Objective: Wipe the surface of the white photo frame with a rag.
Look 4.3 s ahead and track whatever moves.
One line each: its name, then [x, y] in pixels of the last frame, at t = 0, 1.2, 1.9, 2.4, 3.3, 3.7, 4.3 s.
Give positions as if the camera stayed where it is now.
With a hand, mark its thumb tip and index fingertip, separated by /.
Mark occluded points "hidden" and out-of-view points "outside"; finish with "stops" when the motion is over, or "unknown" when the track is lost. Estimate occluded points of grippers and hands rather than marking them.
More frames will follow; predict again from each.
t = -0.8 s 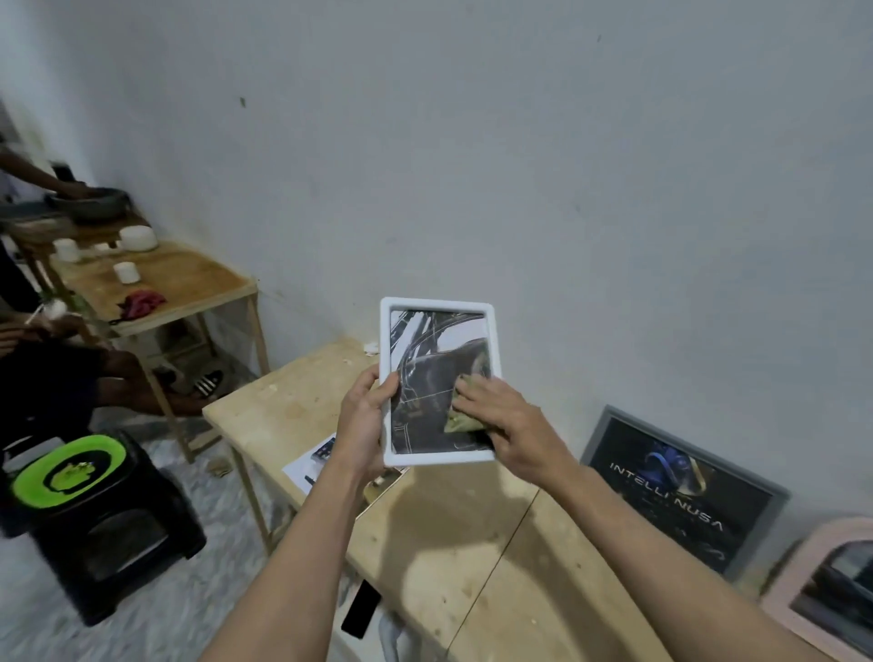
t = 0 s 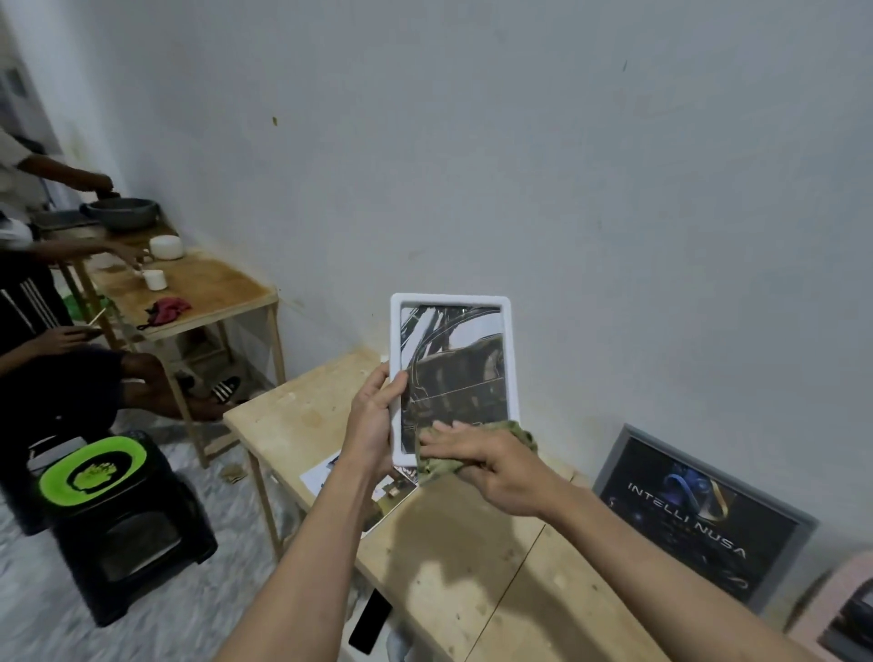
white photo frame: [454, 379] [470, 402] [437, 390] [411, 382] [462, 378] [461, 384] [430, 363]
olive green rag: [471, 446] [447, 309] [469, 319] [457, 444] [428, 357] [475, 330] [413, 419]
left hand: [412, 377]/[419, 367] [414, 367]/[430, 358] [383, 354]/[397, 345] [359, 351]/[372, 343] [411, 339]/[423, 329] [403, 343]/[420, 342] [366, 324]/[378, 339]
right hand: [462, 467]/[422, 442] [466, 328]/[440, 290] [489, 338]/[458, 308] [478, 459]/[451, 437] [437, 381]/[416, 350] [485, 317]/[458, 282] [434, 416]/[403, 404]

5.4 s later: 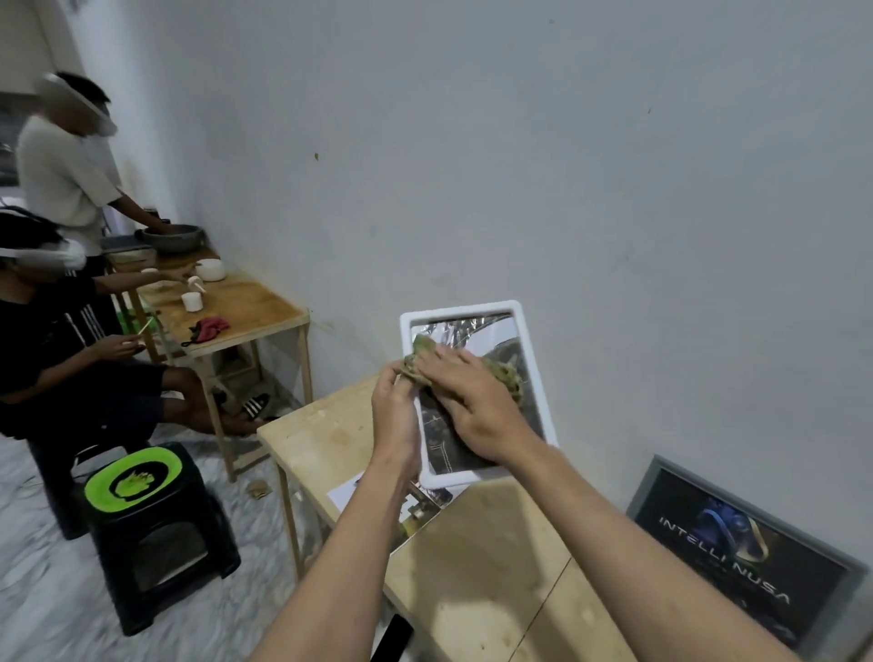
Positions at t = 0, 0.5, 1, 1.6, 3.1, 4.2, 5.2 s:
white photo frame: [476, 393] [455, 400] [449, 419] [519, 426] [628, 490] outside outside
olive green rag: [464, 371] [476, 368] [476, 461] [521, 462] hidden hidden hidden
left hand: [424, 369]/[429, 365] [398, 358]/[407, 370] [399, 390]/[407, 400] [482, 399]/[485, 405] [593, 466]/[601, 452] outside outside
right hand: [444, 388]/[417, 360] [482, 345]/[465, 327] [496, 471]/[473, 454] [521, 448]/[508, 436] [672, 505]/[662, 502] outside outside

